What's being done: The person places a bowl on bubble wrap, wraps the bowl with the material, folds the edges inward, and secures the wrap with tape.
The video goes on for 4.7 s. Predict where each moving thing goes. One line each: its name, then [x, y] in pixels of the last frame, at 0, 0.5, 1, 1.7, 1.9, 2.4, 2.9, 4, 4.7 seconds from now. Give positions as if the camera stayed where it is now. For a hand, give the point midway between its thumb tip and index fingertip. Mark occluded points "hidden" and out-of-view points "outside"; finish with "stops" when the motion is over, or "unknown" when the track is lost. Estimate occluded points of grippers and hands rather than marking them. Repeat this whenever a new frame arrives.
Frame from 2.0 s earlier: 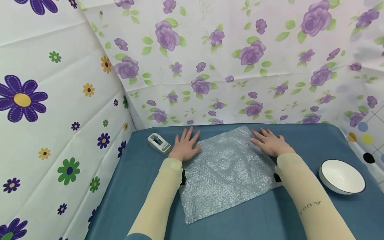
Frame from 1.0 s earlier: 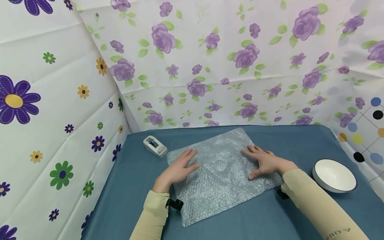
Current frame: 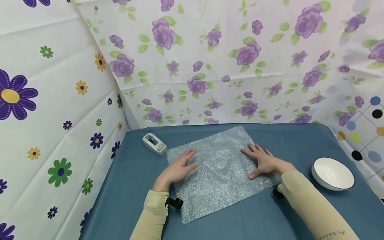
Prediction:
left hand: [195, 155] [196, 158] [198, 160] [199, 169] unknown
right hand: [241, 161] [241, 162] [245, 163] [248, 167] [248, 166] [249, 166] [252, 164] [255, 160] [270, 153]

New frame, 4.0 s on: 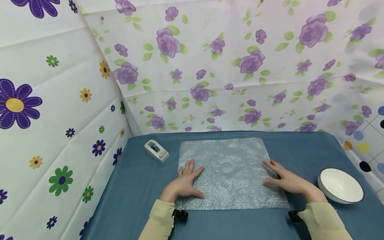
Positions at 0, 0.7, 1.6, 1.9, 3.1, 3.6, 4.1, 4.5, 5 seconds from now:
right hand: [259, 168] [274, 162] [323, 157] [337, 164] unknown

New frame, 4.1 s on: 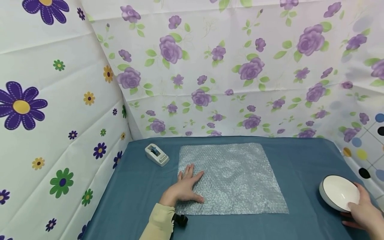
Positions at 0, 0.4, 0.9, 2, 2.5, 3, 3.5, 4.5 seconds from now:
white bowl with dark rim: [340, 193] [340, 194] [338, 194] [316, 183] [302, 178] [296, 174] [292, 175] [285, 162]
right hand: [351, 198] [351, 198] [349, 195] [326, 181] [311, 175] [304, 171] [301, 172] [290, 160]

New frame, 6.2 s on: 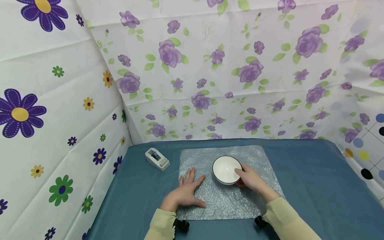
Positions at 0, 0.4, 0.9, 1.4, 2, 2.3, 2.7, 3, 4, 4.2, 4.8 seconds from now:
right hand: [232, 165] [232, 164] [233, 165] [232, 165] [236, 165] [241, 170] [257, 174] [269, 178] [282, 190] [282, 191] [281, 201]

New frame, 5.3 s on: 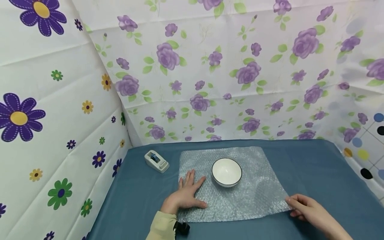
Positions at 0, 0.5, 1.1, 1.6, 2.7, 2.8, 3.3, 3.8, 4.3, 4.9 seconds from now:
clear bubble wrap sheet: [228, 188] [228, 188] [228, 188] [227, 188] [222, 188] [221, 187] stops
right hand: [281, 197] [278, 185] [265, 177] [259, 176] [231, 171] [229, 170] [222, 168] [220, 169] stops

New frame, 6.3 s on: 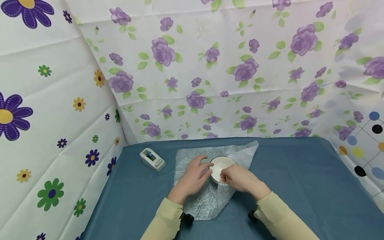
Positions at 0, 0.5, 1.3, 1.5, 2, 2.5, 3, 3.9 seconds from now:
right hand: [223, 177] [222, 177] [225, 173] [230, 163] [253, 141] [250, 143] [251, 146] [254, 146]

